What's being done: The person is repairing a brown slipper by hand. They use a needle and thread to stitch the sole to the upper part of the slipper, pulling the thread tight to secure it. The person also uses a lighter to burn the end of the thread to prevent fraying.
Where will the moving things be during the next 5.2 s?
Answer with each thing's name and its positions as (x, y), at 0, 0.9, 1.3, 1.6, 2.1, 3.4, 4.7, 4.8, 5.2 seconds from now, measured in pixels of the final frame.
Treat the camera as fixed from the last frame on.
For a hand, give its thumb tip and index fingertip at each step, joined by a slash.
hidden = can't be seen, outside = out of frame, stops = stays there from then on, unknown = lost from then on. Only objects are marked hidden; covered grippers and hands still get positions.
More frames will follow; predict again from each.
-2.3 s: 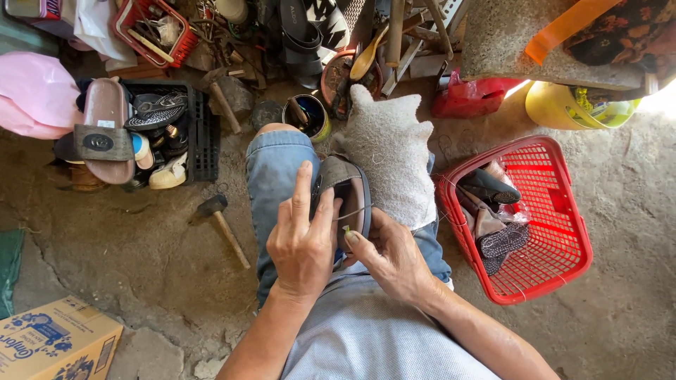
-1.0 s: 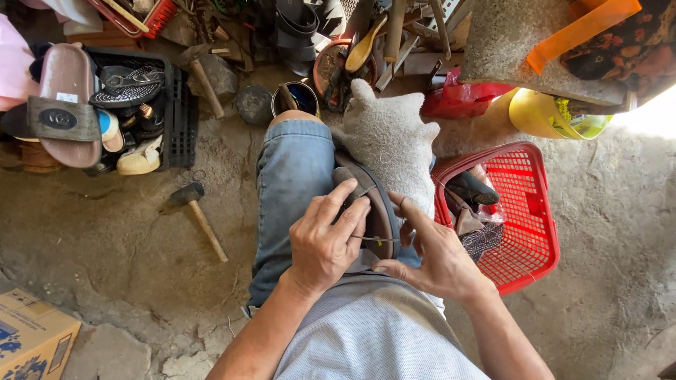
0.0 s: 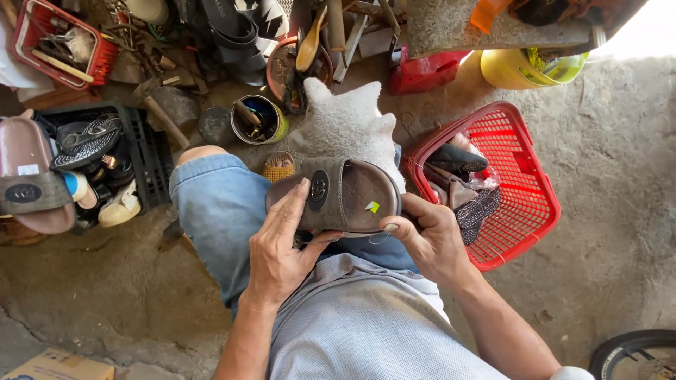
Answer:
brown slipper with grey-green strap: (334, 197) (334, 194) (335, 194) (338, 199) (315, 248) (403, 190) (341, 184) (341, 190) (334, 198)
green lighter with orange top: hidden hidden hidden hidden hidden outside (250, 244) (250, 241) (261, 249)
stitching awl needle: (302, 242) (301, 238) (303, 238) (304, 242) (245, 259) hidden (235, 260) (241, 253) hidden
left hand: (344, 230)/(308, 179) (342, 227)/(312, 179) (343, 227)/(313, 181) (343, 232)/(315, 184) (274, 237)/(279, 216) (198, 81)/(202, 67) (269, 241)/(270, 215) (271, 236)/(269, 215) (254, 213)/(289, 227)
right hand: (383, 224)/(381, 221) (385, 224)/(385, 226) (388, 222)/(387, 226) (390, 223)/(391, 231) (486, 191)/(476, 175) (411, 188)/(397, 183) (302, 228)/(293, 221) (293, 233)/(289, 226) (293, 243)/(289, 236)

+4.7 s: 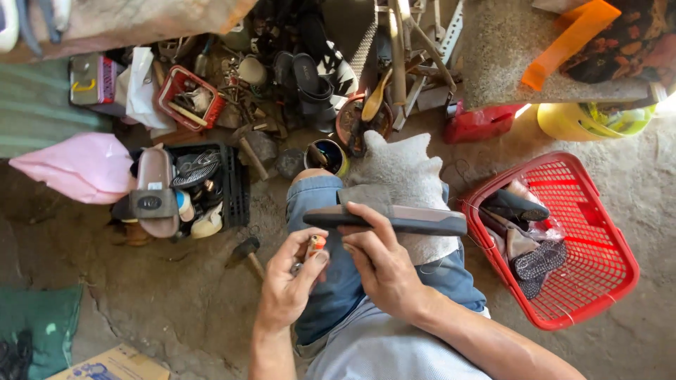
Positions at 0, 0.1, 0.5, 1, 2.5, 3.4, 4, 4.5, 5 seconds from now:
green lighter with orange top: (316, 249) (314, 250) (321, 257) (321, 251) (292, 234) (320, 247) (335, 218) (324, 250) (304, 253)
stitching awl needle: (297, 268) (300, 266) hidden hidden (292, 238) (302, 254) (316, 226) (300, 255) (277, 261)
left hand: (324, 257)/(327, 237) (325, 255)/(325, 238) (315, 234)/(340, 250) (323, 242)/(333, 241) (329, 222)/(312, 206) (342, 246)/(331, 255) (351, 216)/(338, 214) (338, 250)/(336, 242) (320, 252)/(320, 242)
right hand: (351, 248)/(345, 241) (344, 252)/(342, 245) (343, 258)/(341, 253) (348, 254)/(343, 250) (355, 248)/(347, 249) (433, 224)/(446, 211) (430, 223)/(445, 211) (433, 221)/(446, 207) (421, 256)/(406, 245)

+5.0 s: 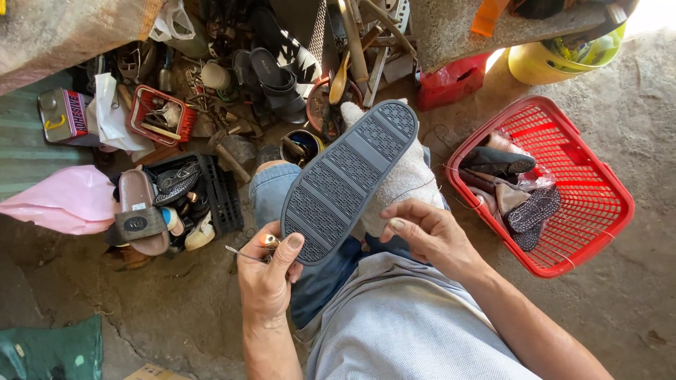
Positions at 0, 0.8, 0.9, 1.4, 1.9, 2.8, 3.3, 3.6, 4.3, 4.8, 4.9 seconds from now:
brown slipper with grey-green strap: (349, 182) (390, 205) (395, 203) (410, 188) (418, 174) (412, 178) (413, 178) (414, 178) (413, 180) stops
green lighter with orange top: (269, 243) (321, 282) (320, 284) (258, 219) (253, 176) (361, 245) (360, 245) (359, 246) (354, 234) stops
stitching awl needle: (255, 258) (314, 300) (309, 299) (230, 226) (219, 184) (365, 265) (365, 266) (363, 266) (356, 249) stops
left hand: (295, 240)/(296, 231) (324, 274)/(336, 245) (327, 277)/(334, 247) (254, 213)/(261, 201) (249, 164)/(258, 160) (370, 238)/(368, 201) (371, 233)/(364, 200) (367, 232)/(356, 200) (359, 223)/(358, 194) stops
right hand: (397, 224)/(384, 217) (428, 198)/(390, 169) (432, 197)/(395, 167) (422, 198)/(406, 168) (446, 172)/(413, 141) (440, 184)/(410, 153) (440, 181)/(413, 153) (442, 183)/(414, 154) (436, 193)/(414, 170) (430, 198)/(423, 190) (428, 194)/(412, 169)

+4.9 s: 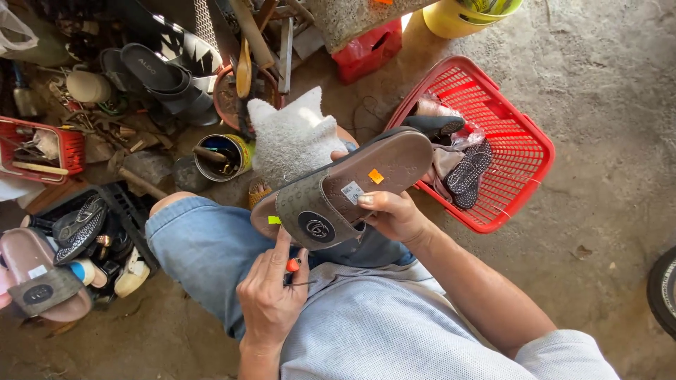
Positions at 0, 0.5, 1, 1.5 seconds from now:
brown slipper with grey-green strap: (342, 191) (343, 190) (339, 191) (315, 232)
green lighter with orange top: (292, 266) (296, 262) (289, 261) (215, 295)
stitching awl needle: (297, 283) (301, 279) (290, 277) (210, 314)
left hand: (299, 254)/(286, 224) (303, 256)/(283, 221) (310, 256)/(279, 219) (257, 293)/(216, 253)
right hand: (367, 202)/(345, 174) (366, 199)/(342, 172) (379, 179)/(343, 162) (369, 259)/(336, 264)

